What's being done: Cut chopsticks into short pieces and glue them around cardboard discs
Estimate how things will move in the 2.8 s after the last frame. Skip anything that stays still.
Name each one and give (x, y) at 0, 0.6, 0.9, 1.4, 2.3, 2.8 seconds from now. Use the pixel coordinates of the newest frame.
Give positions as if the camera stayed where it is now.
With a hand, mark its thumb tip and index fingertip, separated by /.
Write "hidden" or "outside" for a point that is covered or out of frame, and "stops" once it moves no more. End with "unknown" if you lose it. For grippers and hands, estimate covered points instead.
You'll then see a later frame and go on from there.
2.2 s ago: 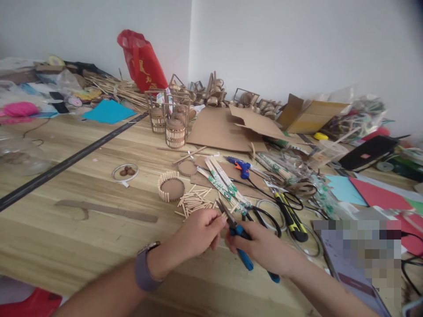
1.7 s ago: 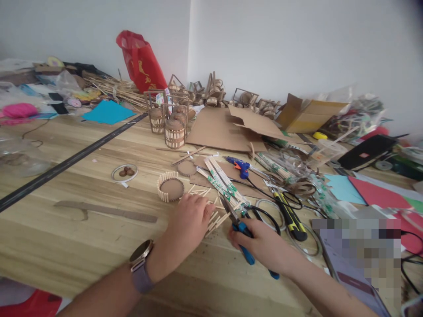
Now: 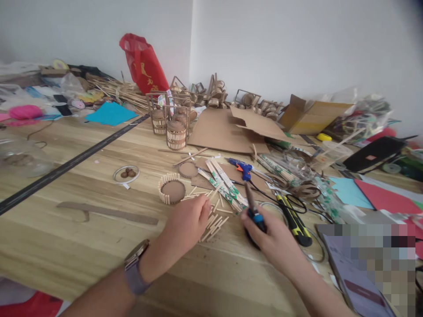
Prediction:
blue-handled pliers: (254, 214) (233, 222) (232, 223) (248, 220) (238, 228) (247, 219)
left hand: (208, 203)/(207, 215) (211, 222)/(214, 228) (212, 227)/(214, 233) (220, 208)/(221, 221) (229, 218)/(224, 233) (210, 204)/(211, 205)
right hand: (240, 216)/(239, 220) (229, 223)/(231, 228) (228, 226)/(231, 231) (232, 221)/(234, 228) (225, 230)/(224, 222) (238, 223)/(237, 217)

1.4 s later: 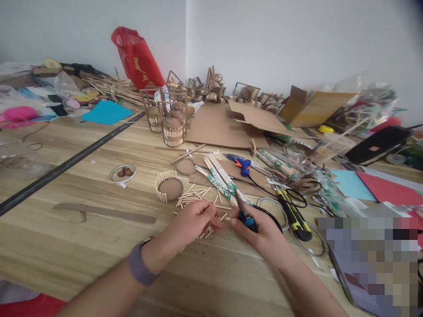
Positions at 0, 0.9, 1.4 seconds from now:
blue-handled pliers: (246, 217) (236, 225) (246, 215)
left hand: (218, 205)/(219, 218) (227, 215)/(222, 230) (207, 201)/(209, 202)
right hand: (230, 218)/(232, 225) (223, 227)/(222, 219) (237, 219)/(236, 214)

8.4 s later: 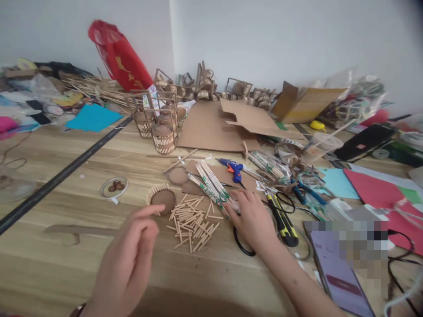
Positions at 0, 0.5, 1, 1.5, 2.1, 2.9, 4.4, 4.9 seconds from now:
blue hot glue gun: (233, 168) (233, 168) (233, 168) (236, 166) (245, 153) (244, 186) hidden (214, 200)
cardboard disc ringed with sticks: (162, 199) (162, 199) (158, 198) (207, 251) (209, 248) (208, 248) (205, 242) (203, 243)
pile of short chopstick pieces: (193, 223) (193, 223) (188, 215) (191, 211) stops
bunch of wrapped chopsticks: (211, 185) (209, 170) (211, 181) stops
right hand: (228, 202)/(233, 192) (220, 187)/(224, 183) (173, 232)/(171, 208) (234, 167)/(242, 170) (246, 163)/(248, 166) (246, 204)/(247, 195) unknown

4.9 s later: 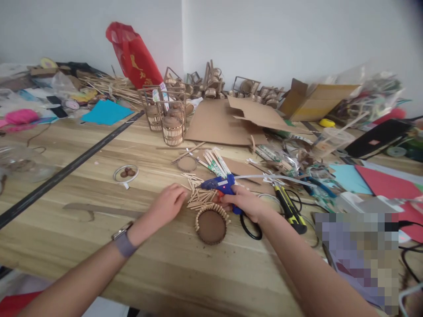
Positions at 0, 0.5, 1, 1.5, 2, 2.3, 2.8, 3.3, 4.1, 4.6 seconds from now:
blue hot glue gun: (221, 184) (221, 177) (233, 193) (229, 186) (250, 213) (239, 229) (238, 226) (241, 230) (242, 233) (238, 235)
cardboard disc ringed with sticks: (211, 225) (211, 225) (210, 225) (209, 209) (208, 208) stops
left hand: (185, 193)/(185, 200) (196, 187)/(197, 197) (203, 249)/(204, 255) (205, 230)/(204, 235) (196, 213)/(201, 217) (199, 201)/(198, 211) (206, 221)/(203, 223) (205, 230)/(198, 233) (204, 230)/(202, 233) (205, 229)/(202, 232)
right hand: (218, 201)/(218, 199) (216, 192)/(215, 190) (223, 208)/(224, 208) (222, 198)/(220, 197) (239, 223)/(245, 228) (231, 238)/(237, 244) (232, 236)/(232, 239) (235, 238)/(230, 235) (234, 238)/(240, 241) (231, 239)/(238, 242)

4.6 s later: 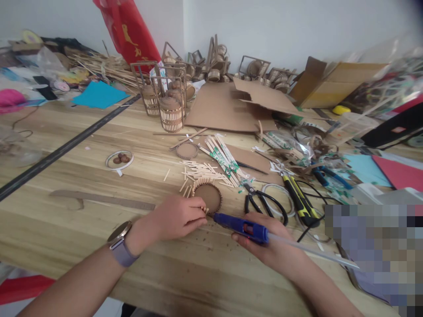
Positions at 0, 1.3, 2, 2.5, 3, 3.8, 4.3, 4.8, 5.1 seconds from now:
blue hot glue gun: (245, 228) (244, 231) (244, 230) (255, 200) (242, 192) stops
left hand: (206, 220)/(203, 223) (205, 219)/(202, 223) (206, 220)/(202, 223) (206, 220)/(203, 223) (198, 205)/(205, 199) (206, 216)/(204, 228) (203, 220)/(203, 207) (201, 214)/(204, 210) (200, 213)/(203, 211)
right hand: (235, 232)/(242, 235) (234, 233)/(244, 239) (234, 232)/(244, 237) (243, 205)/(242, 216) (250, 201)/(249, 197) (210, 210)/(203, 214) (214, 210)/(212, 216) (213, 212)/(209, 217) (211, 212)/(209, 217)

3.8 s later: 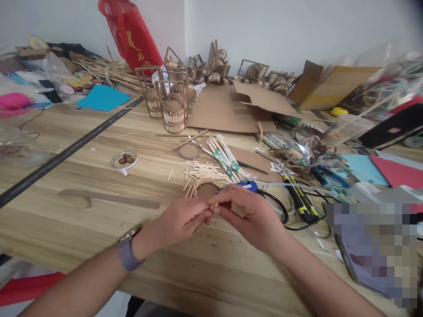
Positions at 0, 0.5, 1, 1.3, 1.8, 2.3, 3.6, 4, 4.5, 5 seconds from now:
blue hot glue gun: (248, 187) (248, 187) (248, 187) (248, 187) (248, 187) (248, 187) (252, 182) (260, 190) (248, 202) (243, 210)
short chopstick piece: (213, 206) (216, 211) (213, 211) (213, 210) (212, 210) (212, 208) (203, 205) stops
left hand: (211, 211)/(209, 224) (207, 217)/(206, 205) (204, 212)/(207, 208) (203, 211)/(206, 209) (204, 211)/(203, 211) (208, 209)/(209, 195) (200, 209)/(209, 182) (200, 210)/(209, 180) (200, 209)/(208, 175) (202, 210)/(205, 172)
right hand: (215, 206)/(207, 210) (218, 208)/(216, 213) (216, 210)/(212, 214) (214, 210)/(212, 214) (213, 210)/(212, 215) (215, 210)/(215, 214) (254, 192)/(253, 195) (250, 207)/(254, 209) (239, 217)/(242, 219) (235, 218)/(240, 227)

